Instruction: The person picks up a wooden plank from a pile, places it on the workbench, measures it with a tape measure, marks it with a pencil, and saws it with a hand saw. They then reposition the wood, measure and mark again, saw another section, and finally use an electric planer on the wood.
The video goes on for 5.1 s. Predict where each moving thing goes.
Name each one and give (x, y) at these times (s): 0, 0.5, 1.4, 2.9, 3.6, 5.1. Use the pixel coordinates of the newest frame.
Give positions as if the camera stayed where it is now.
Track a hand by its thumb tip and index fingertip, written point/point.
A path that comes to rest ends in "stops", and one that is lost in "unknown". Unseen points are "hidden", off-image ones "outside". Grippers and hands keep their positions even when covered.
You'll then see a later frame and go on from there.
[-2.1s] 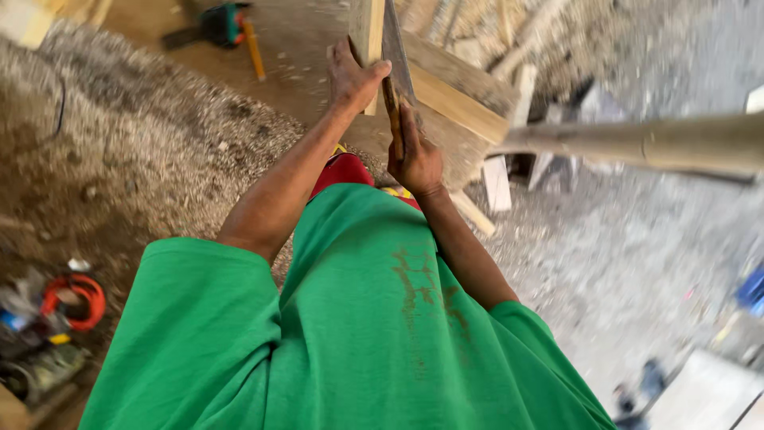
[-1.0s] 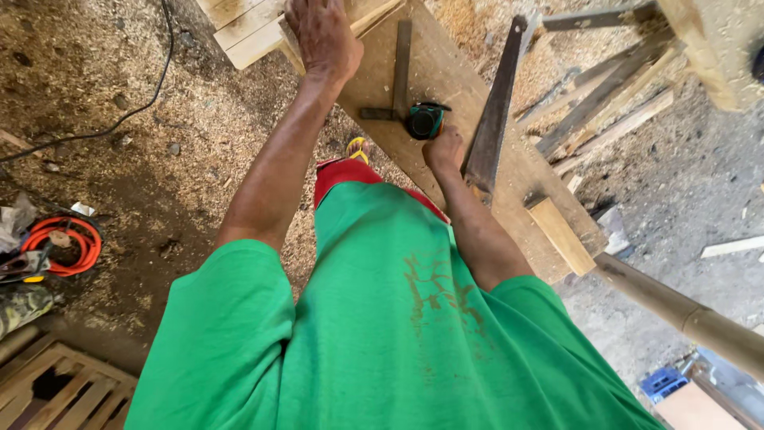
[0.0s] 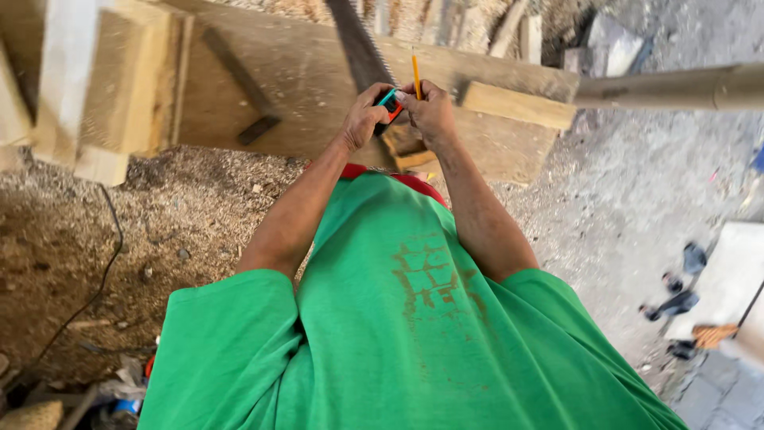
teal and orange tape measure: (388, 107) (449, 99) (439, 98) (434, 98) (435, 99) (424, 83)
orange pencil: (417, 76) (577, 126) (534, 111) (512, 121) (510, 120) (496, 98)
left hand: (388, 114)/(397, 93) (461, 113)/(437, 100) (438, 109)/(419, 89) (431, 108)/(410, 88) (431, 108)/(411, 89) (419, 81)/(403, 79)
right hand: (400, 95)/(403, 94) (542, 125)/(539, 132) (499, 110)/(493, 113) (478, 118)/(484, 118) (475, 119)/(482, 117) (477, 122)/(491, 92)

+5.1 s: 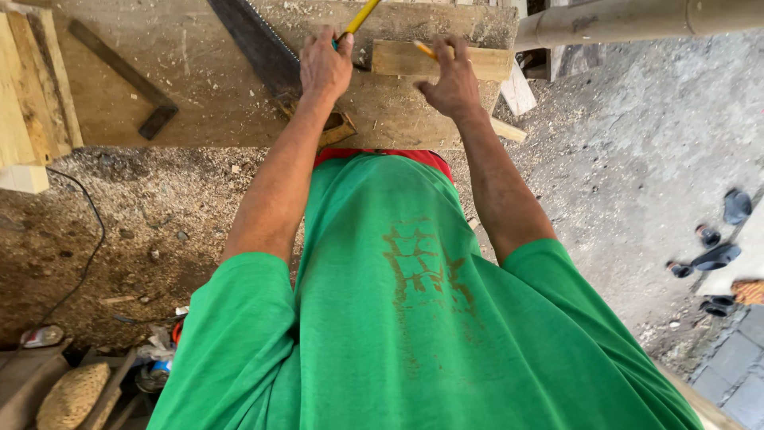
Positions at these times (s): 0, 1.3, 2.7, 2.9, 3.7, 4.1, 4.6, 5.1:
teal and orange tape measure: (335, 44) (240, 75) stops
orange pencil: (426, 50) (370, 45) (488, 141) (483, 129) (455, 137) (454, 138) (453, 137) (456, 132)
dark metal try square: (127, 72) (161, 90) hidden (428, 112) (430, 122) stops
short pale wooden plank: (439, 61) (330, 65) hidden (413, 95) (411, 103) stops
left hand: (350, 38)/(335, 38) (216, 110)/(168, 88) unknown
right hand: (427, 78)/(438, 40) (356, 36)/(362, 58) (486, 128)/(466, 135) (475, 117)/(460, 124) (437, 131)/(442, 109) (437, 131)/(441, 108) (437, 131)/(441, 107) (438, 126)/(442, 102)

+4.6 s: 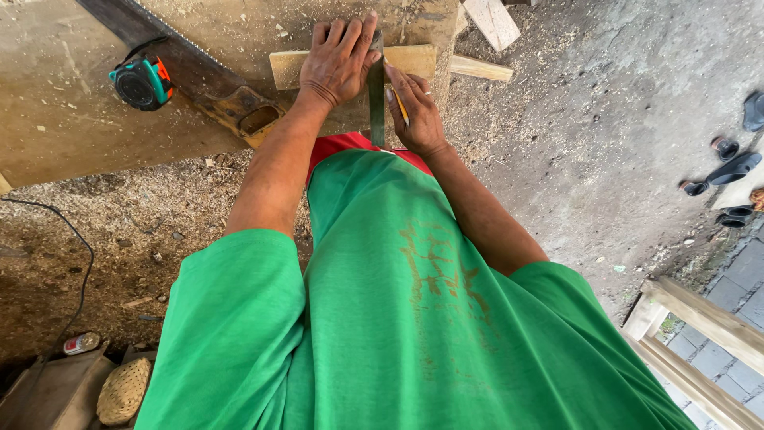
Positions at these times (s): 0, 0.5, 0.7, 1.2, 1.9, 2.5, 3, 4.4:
hand saw with wooden handle: (193, 68) (193, 68) (193, 68) (193, 68) (187, 31) (208, 35) (455, 46) (531, 23)
orange pencil: (400, 106) (402, 99) (408, 127) (327, 60) (136, 97) stops
dark metal try square: (377, 88) (377, 89) (378, 87) (256, 57) (79, 80) stops
short pale wooden plank: (355, 66) (354, 67) (354, 65) (374, 49) (374, 49) (374, 49) (365, 44) outside
left hand: (375, 53)/(369, 11) (374, 50)/(370, 13) (374, 48)/(371, 13) (218, 36)/(191, 18) (182, 94)/(141, 114) (217, 56)/(185, 37) (357, 73)/(351, 19) outside
right hand: (391, 94)/(390, 66) (391, 89)/(389, 59) (395, 118)/(392, 97) (336, 66)/(350, 67) (228, 93)/(237, 79) (286, 100)/(276, 79) (450, 76)/(459, 31) (501, 92)/(516, 66)

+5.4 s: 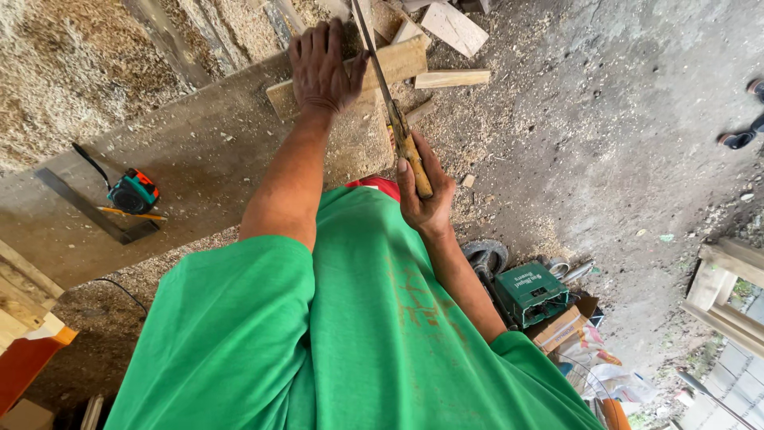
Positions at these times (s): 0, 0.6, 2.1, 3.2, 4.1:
hand saw with wooden handle: (387, 96) (382, 81) (375, 62) (378, 66) (372, 54)
left hand: (363, 50)/(332, 15) (364, 53)/(333, 21) (357, 53)/(332, 23) (360, 61)/(333, 28) (346, 46)/(336, 39)
right hand: (404, 160)/(416, 132) (395, 145)/(406, 117) (388, 125)/(395, 93) stops

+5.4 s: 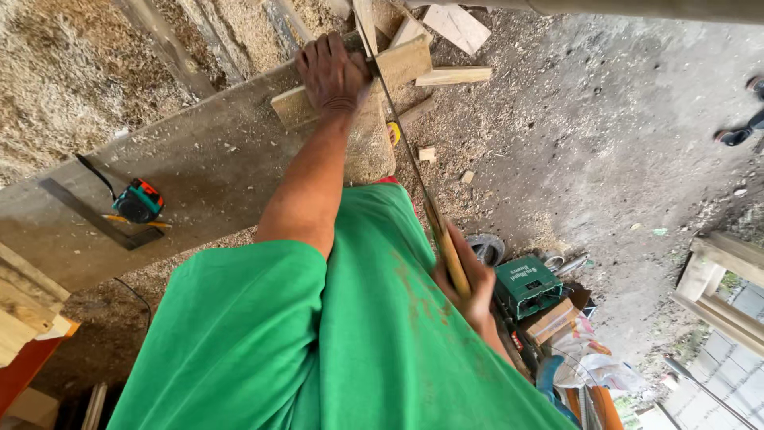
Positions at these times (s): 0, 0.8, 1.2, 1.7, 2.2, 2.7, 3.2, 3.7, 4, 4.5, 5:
hand saw with wooden handle: (411, 155) (371, 47) (402, 142) (403, 152) (405, 157) (403, 154) (402, 152) (397, 149) (377, 76) (378, 78) (389, 113)
right hand: (439, 259)/(453, 221) (385, 120)/(391, 82) (427, 229)/(433, 193) (442, 248)/(446, 210) (443, 251)/(453, 217) (444, 262)/(455, 223) (434, 248)/(444, 210) (433, 249)/(442, 214) (395, 147)/(404, 112) (392, 143)/(401, 109) (405, 185)/(416, 148)

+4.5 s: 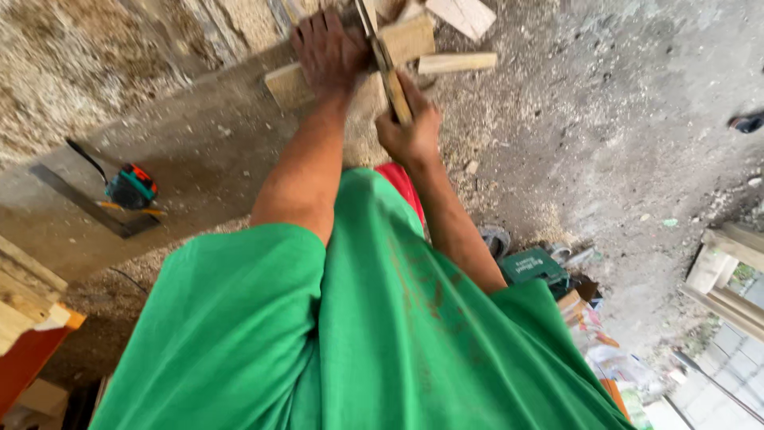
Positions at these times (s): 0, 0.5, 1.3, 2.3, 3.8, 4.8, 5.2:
hand saw with wooden handle: (380, 50) (390, 86) (438, 120) (263, 114) stops
short pale wooden plank: (350, 61) (350, 59) hidden (170, 226) outside outside outside
right hand: (395, 122)/(404, 86) (409, 167)/(420, 126) (435, 193)/(452, 166) (237, 233)/(222, 216) outside outside outside

